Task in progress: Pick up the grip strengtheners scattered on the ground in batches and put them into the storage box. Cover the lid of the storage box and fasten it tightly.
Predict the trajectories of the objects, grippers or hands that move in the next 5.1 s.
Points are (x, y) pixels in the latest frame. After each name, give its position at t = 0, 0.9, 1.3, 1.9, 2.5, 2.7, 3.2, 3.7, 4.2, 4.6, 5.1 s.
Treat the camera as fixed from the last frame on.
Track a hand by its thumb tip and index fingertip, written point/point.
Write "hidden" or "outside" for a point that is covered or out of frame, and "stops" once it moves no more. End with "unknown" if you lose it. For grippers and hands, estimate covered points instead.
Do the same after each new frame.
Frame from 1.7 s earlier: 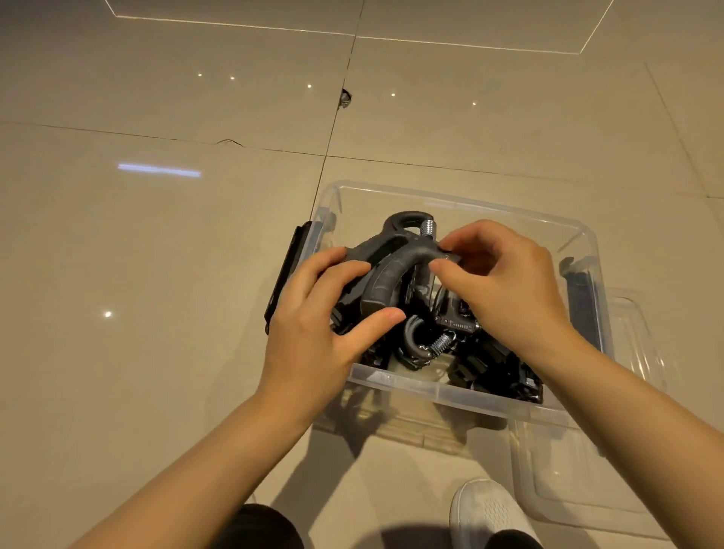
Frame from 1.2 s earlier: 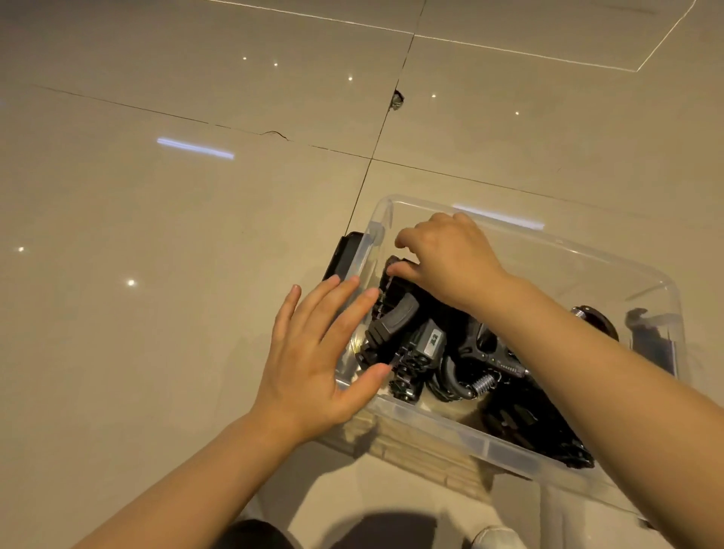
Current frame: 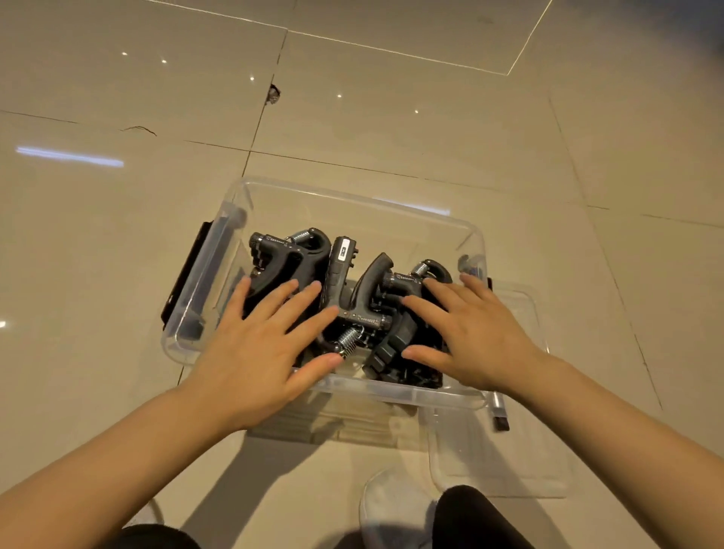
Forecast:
clear lid with black handle: (498, 396) (493, 382) (506, 372) (593, 277) (524, 286) (484, 277) (325, 263) (348, 280) (349, 279) (368, 281) (362, 280)
left hand: (334, 354)/(327, 318) (438, 399)/(445, 334) (430, 397)/(439, 335) (429, 394)/(431, 324) (424, 391)/(450, 332) (424, 383)/(445, 323) (269, 363)/(280, 326) (309, 377)/(305, 347) (452, 322)/(441, 263) (461, 323)/(446, 265) (460, 323)/(445, 262)
right hand: (406, 347)/(414, 306) (542, 419)/(574, 403) (595, 406)/(581, 421) (643, 340)/(665, 316) (555, 395)/(555, 356) (523, 392)/(516, 353) (388, 376)/(366, 349) (411, 396)/(391, 364) (514, 355)/(520, 312) (492, 333)/(515, 303) (476, 342)/(503, 292)

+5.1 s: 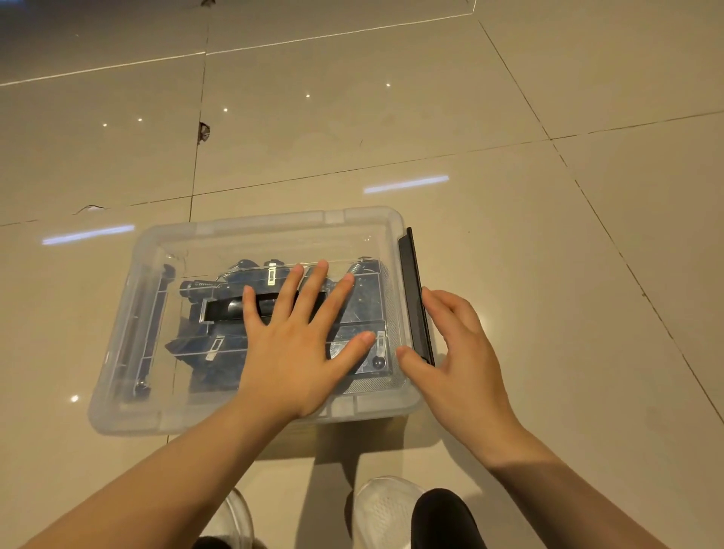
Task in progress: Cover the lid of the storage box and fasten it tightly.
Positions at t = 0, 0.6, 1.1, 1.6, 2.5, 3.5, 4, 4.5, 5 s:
clear plastic storage box: (266, 334) (266, 334) (266, 334) (266, 334) (266, 334) (273, 395) outside outside hidden
clear lid with black handle: (260, 314) (252, 314) (245, 320) (197, 320) (222, 302) (276, 376) outside hidden hidden
left hand: (368, 329)/(350, 268) (335, 323)/(320, 254) (114, 382)/(70, 358) (102, 377)/(42, 340) (123, 306)/(122, 269) (181, 341)/(202, 292) outside unknown
right hand: (397, 341)/(417, 281) (333, 341)/(336, 276) (130, 394)/(145, 337) (104, 391)/(119, 331) (131, 393)/(121, 337) (258, 382)/(293, 341) outside unknown

